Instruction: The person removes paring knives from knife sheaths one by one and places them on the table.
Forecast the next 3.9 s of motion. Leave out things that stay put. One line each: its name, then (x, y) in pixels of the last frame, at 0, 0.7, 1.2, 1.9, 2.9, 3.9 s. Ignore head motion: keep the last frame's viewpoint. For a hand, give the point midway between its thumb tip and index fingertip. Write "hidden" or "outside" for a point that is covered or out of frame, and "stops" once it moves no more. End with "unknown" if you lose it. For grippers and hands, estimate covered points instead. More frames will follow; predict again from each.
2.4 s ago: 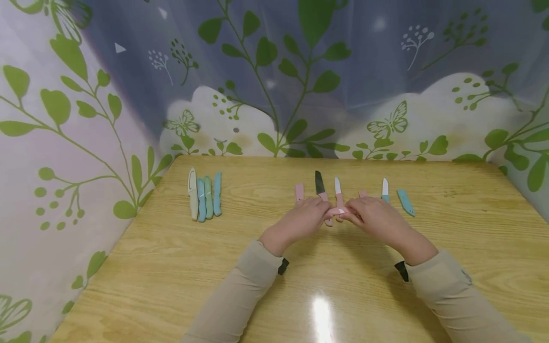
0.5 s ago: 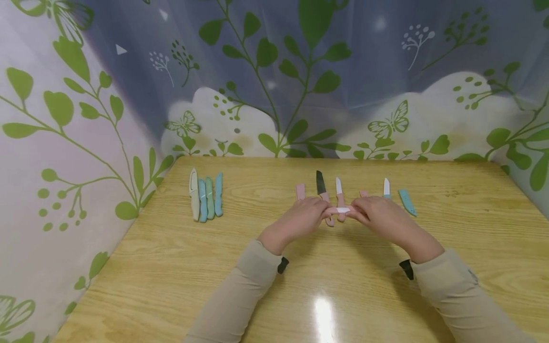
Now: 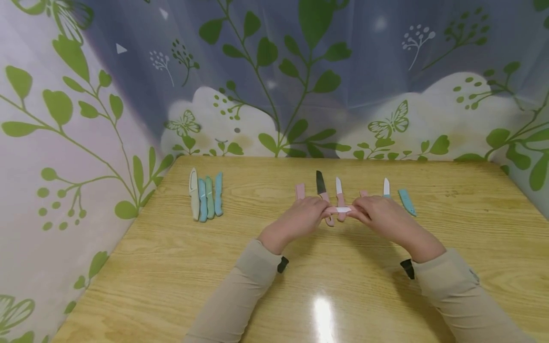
pink paring knife with white blade: (334, 210) (334, 209) (333, 208) (332, 208) (332, 208) (327, 198)
pink knife sheath: (353, 210) (355, 209) (356, 208) (357, 208) (360, 207) (379, 196)
left hand: (327, 212) (326, 211) (326, 210) (326, 209) (326, 210) (318, 202)
right hand: (348, 214) (350, 214) (351, 212) (352, 210) (355, 211) (371, 199)

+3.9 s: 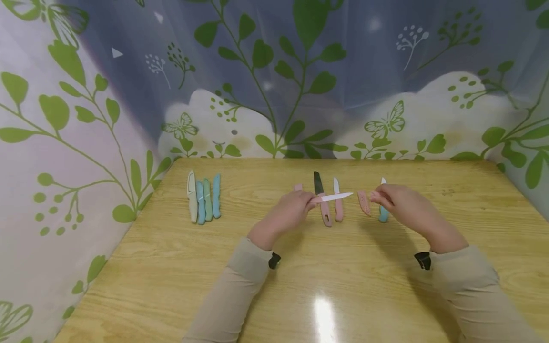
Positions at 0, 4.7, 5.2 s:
pink paring knife with white blade: (324, 198) (417, 204) (417, 204)
pink knife sheath: (376, 196) hidden (440, 203)
blue paring knife with white blade: (216, 200) (217, 191) (223, 187)
left hand: (316, 202) (225, 197) (226, 195)

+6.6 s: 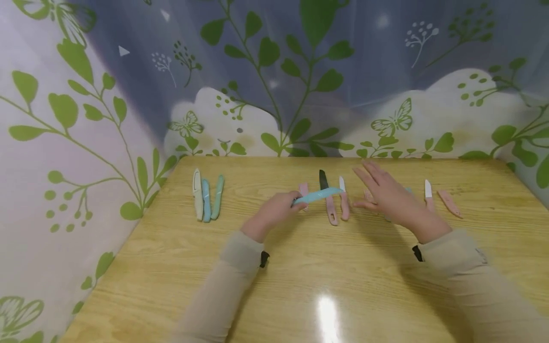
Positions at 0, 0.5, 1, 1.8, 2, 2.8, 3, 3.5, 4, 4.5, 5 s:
blue paring knife with white blade: (309, 198) (316, 212) (317, 215) stops
blue knife sheath: (328, 192) (331, 210) (330, 216) (334, 218) (334, 217) (336, 217) (337, 216) (339, 216) (342, 213) (344, 212) (346, 210)
left hand: (302, 203) (317, 214) (321, 219) (323, 219) (323, 219) (321, 221) (320, 221) (319, 221) stops
right hand: (351, 187) (327, 209) (325, 216) (326, 218) (326, 218) (329, 217) (329, 217) (331, 218) (334, 216) (335, 214) (339, 215)

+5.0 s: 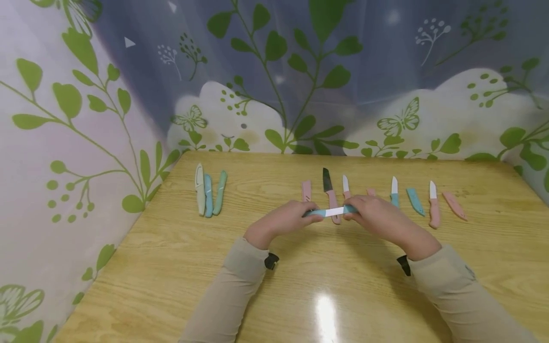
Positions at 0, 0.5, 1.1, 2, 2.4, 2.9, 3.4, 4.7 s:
blue paring knife with white blade: (324, 213) (325, 213) (324, 213) (323, 212) (324, 211) (320, 206) (309, 207) (285, 231)
blue knife sheath: (350, 210) (351, 209) (353, 209) (354, 207) (356, 205) (369, 198) (355, 210) (311, 247)
left hand: (320, 216) (320, 216) (320, 216) (318, 216) (317, 216) (313, 211) (301, 215) (283, 235)
right hand: (342, 214) (344, 213) (345, 213) (348, 212) (349, 210) (358, 199) (348, 208) (303, 229)

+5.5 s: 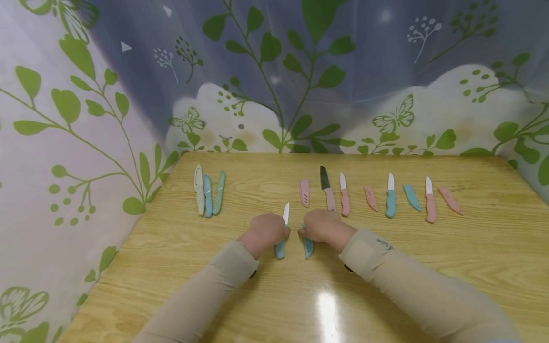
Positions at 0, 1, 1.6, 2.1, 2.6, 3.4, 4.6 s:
green sheathed paring knife: (219, 192) (219, 192) (219, 192) (219, 192) (222, 177) (230, 175) (264, 177)
left hand: (281, 233) (248, 182) (232, 179) (229, 181) (224, 189) (228, 183) (263, 181)
right hand: (305, 231) (305, 231) (305, 231) (305, 231) (305, 231) (305, 231) (318, 190)

